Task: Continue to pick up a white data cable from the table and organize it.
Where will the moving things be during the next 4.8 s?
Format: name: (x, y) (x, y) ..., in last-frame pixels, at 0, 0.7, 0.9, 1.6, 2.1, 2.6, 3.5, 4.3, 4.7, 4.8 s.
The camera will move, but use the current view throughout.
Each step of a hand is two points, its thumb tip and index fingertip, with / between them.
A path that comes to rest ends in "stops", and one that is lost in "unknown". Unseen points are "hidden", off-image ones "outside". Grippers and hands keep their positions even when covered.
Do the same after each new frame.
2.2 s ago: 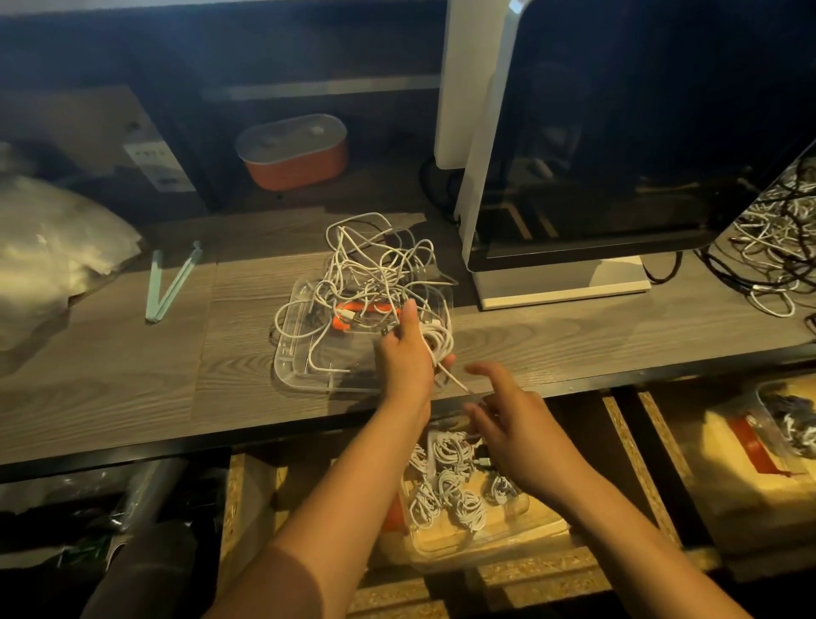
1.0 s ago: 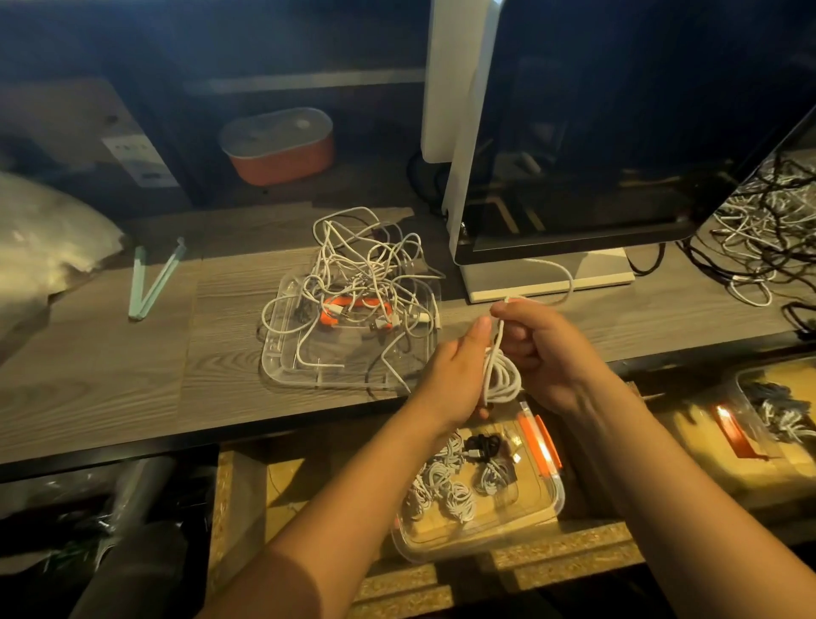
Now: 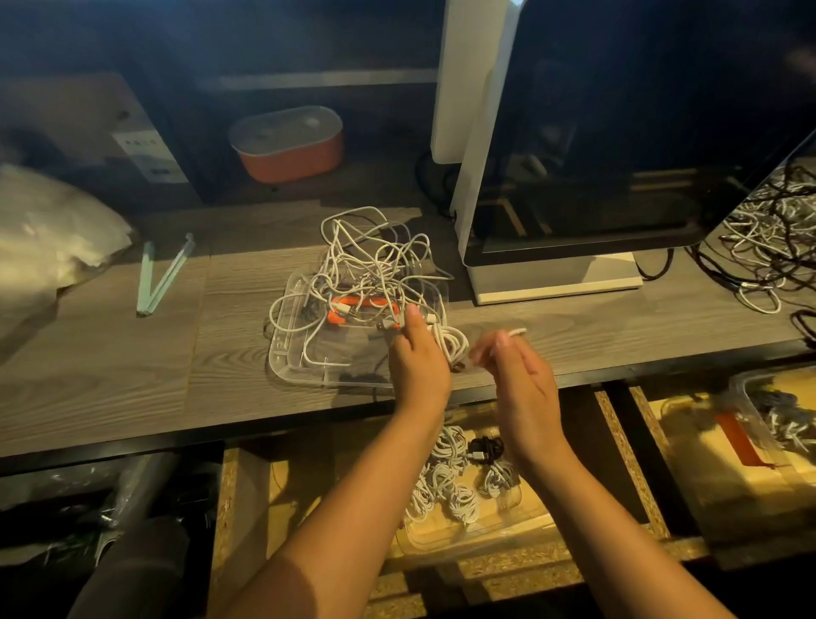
thin white data cable: (450, 345) (459, 347) (463, 346) (462, 341) (464, 338) (475, 346) (446, 369) (460, 398) (462, 441) (462, 446)
left hand: (411, 299)/(434, 329) (433, 318)/(450, 324) (434, 315)/(440, 308) (439, 315)/(458, 311) (444, 310)/(465, 328) (447, 317)/(475, 315) (417, 326)/(443, 358) (448, 361)/(455, 375) (450, 423)/(460, 423) (451, 424)/(454, 430)
right hand: (491, 332)/(464, 362) (485, 330)/(490, 378) (473, 342)/(473, 374) (469, 346)/(465, 376) (464, 342)/(461, 367) (466, 348)/(457, 328) (458, 341)/(428, 369) (464, 392)/(454, 391) (477, 435)/(469, 433) (480, 439)/(466, 436)

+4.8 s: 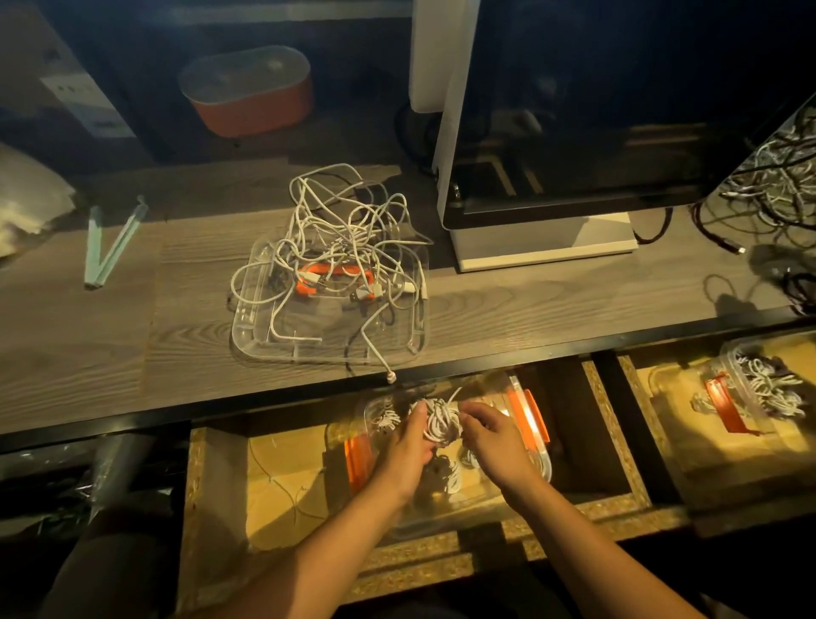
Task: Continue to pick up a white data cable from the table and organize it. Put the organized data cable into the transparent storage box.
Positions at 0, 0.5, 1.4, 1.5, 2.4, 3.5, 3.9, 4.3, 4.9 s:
thick gray-white data cable: (339, 246) (339, 246) (347, 268) (351, 268) (442, 266) (436, 327) (447, 314) (457, 298) (445, 314)
left hand: (429, 400)/(434, 404) (426, 398)/(428, 401) (363, 370)/(364, 325) (388, 348)/(385, 288) (397, 294)/(400, 276) (397, 274)/(387, 253) (399, 276)/(399, 265) (397, 264)/(392, 250) (386, 269)/(388, 253)
right hand: (462, 413)/(446, 410) (468, 420)/(455, 413) (395, 339)/(393, 342) (406, 324)/(388, 315) (472, 247)/(460, 250) (420, 342)/(430, 345) (421, 302)/(416, 311) (430, 260)/(427, 267) (432, 253)/(414, 271)

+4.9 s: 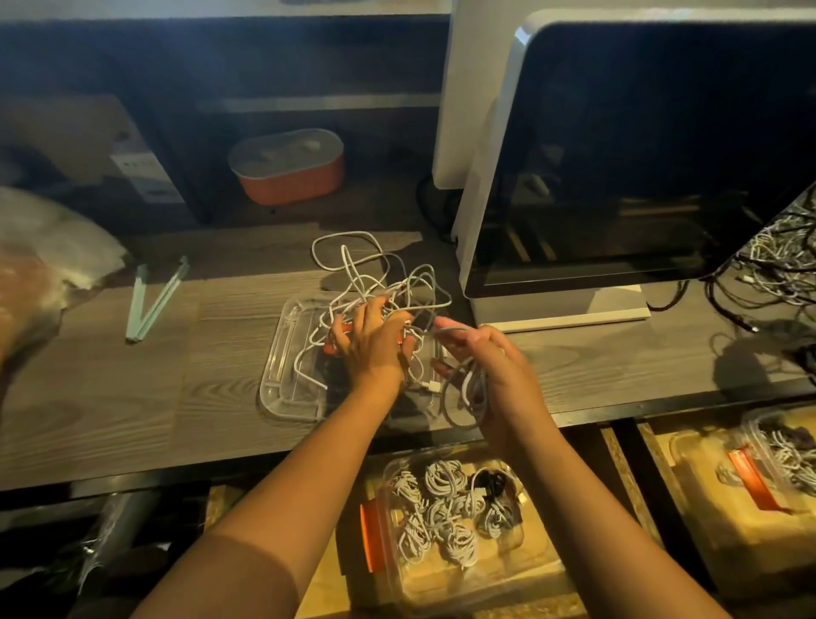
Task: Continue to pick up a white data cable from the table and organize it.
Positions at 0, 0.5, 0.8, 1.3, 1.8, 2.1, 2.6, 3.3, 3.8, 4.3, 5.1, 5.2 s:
thick gray-white data cable: (468, 383) (451, 391) (456, 395) (457, 390) (477, 378) (476, 388) (476, 395) (477, 385) (499, 396) (522, 406) (453, 386) (442, 390)
left hand: (409, 333)/(411, 318) (414, 327)/(402, 301) (408, 330)/(408, 296) (425, 347)/(428, 317) (435, 356)/(425, 327) (442, 349)/(432, 321) (443, 339)/(444, 329) (438, 359)/(442, 354) (452, 345)/(462, 341) (499, 337)/(507, 338) (450, 301)/(490, 310) (433, 283)/(471, 302)
right hand: (458, 329)/(442, 346) (425, 376)/(427, 398) (444, 336)/(424, 350) (431, 371)/(433, 377) (484, 330)/(476, 336) (471, 338)/(461, 347) (459, 349)/(452, 361) (475, 334)/(465, 346) (474, 359)/(469, 371) (488, 380)/(489, 361) (436, 404)/(445, 431) (427, 421)/(432, 439)

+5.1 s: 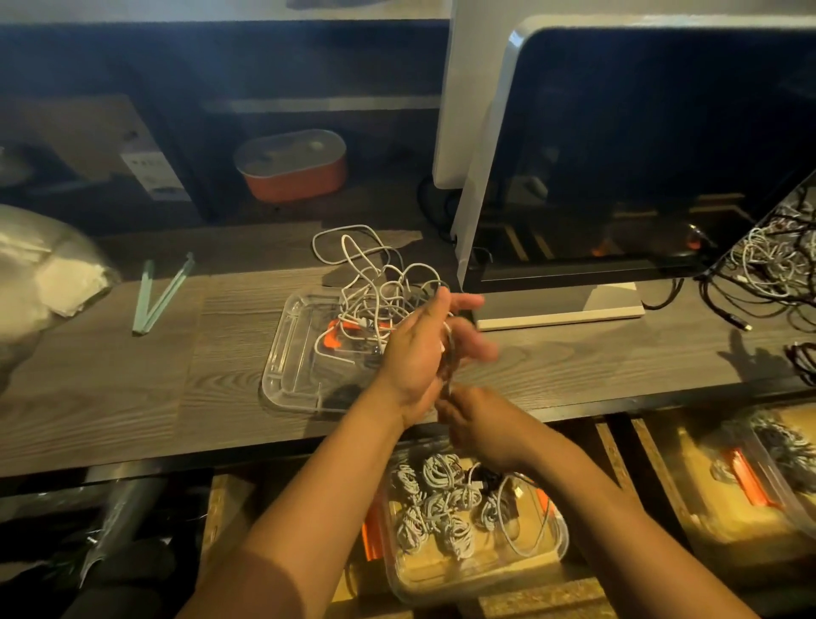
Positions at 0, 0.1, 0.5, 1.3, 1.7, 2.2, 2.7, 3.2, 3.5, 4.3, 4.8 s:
thick gray-white data cable: (449, 376) (439, 380) (472, 373) (447, 344) (436, 382) (454, 387) (426, 360) (416, 382) (448, 372) (445, 359) (447, 355)
left hand: (446, 293)/(485, 302) (431, 276)/(467, 295) (486, 366)/(459, 297) (425, 293)/(448, 283) (442, 295)/(441, 308) (449, 397)/(449, 381) (428, 313)/(443, 298) (411, 321)/(393, 320) (440, 390)/(429, 353) (461, 292)/(467, 288) (442, 366)/(432, 345)
right hand: (433, 395)/(441, 420) (424, 410)/(429, 428) (457, 374)/(461, 383) (456, 381)/(456, 410) (436, 398)/(421, 403) (489, 369)/(493, 368) (421, 396)/(419, 406) (470, 361)/(478, 380) (509, 327)/(517, 350) (430, 375)/(433, 394) (492, 329)/(493, 336)

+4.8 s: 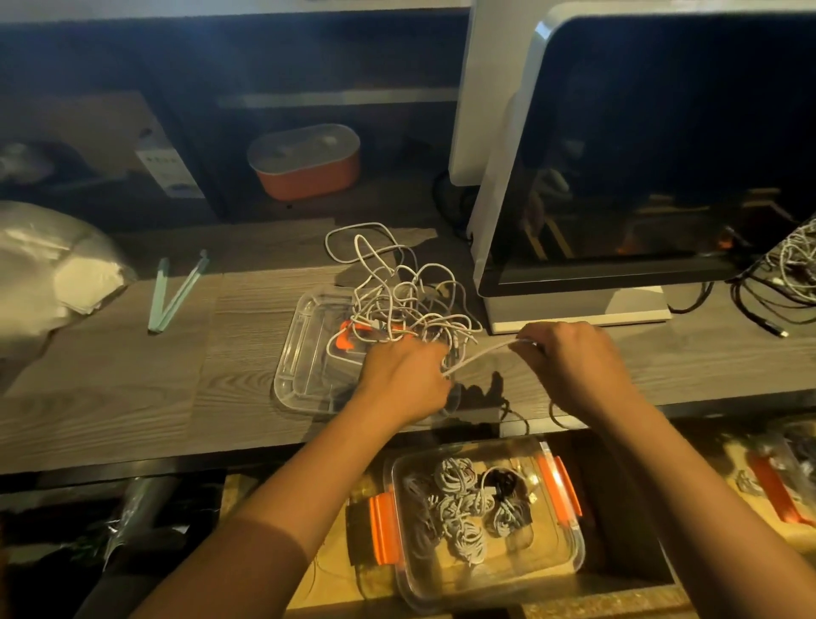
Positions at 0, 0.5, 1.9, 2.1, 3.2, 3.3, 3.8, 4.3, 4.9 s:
thick gray-white data cable: (462, 361) (479, 351) (471, 399) (495, 368) (486, 379) (502, 402) (500, 394) (469, 382) (502, 400)
left hand: (457, 373)/(446, 349) (492, 326)/(517, 314) (461, 337)/(457, 396) (475, 306)/(484, 368) (477, 325)/(485, 350) (491, 340)/(503, 360) (479, 336)/(506, 386) (431, 328)/(450, 377) (474, 336)/(490, 384)
right hand: (509, 336)/(511, 342) (459, 388)/(460, 406) (508, 378)/(501, 387) (489, 381)/(479, 391) (485, 382)/(483, 380) (500, 378)/(502, 371) (506, 378)/(494, 382) (456, 425)/(454, 427) (496, 346)/(486, 358)

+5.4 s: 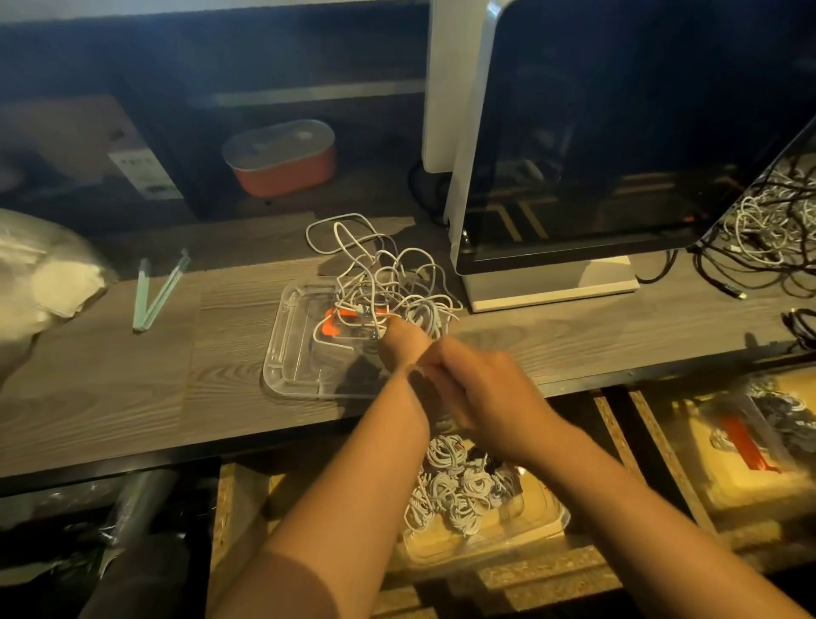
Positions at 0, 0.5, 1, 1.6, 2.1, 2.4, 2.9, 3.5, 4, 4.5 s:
thick gray-white data cable: (491, 360) (502, 356) (498, 367) (428, 336) (436, 321) (449, 343) (440, 329) (455, 384) (500, 401) (395, 342)
right hand: (421, 367)/(420, 364) (477, 280)/(483, 281) (473, 307)/(472, 329) (462, 334)/(449, 350) (435, 398)/(441, 409) (442, 348)/(426, 348) (423, 360)/(415, 357) (465, 319)/(449, 320) (444, 350)/(443, 352) (392, 407)/(395, 411)

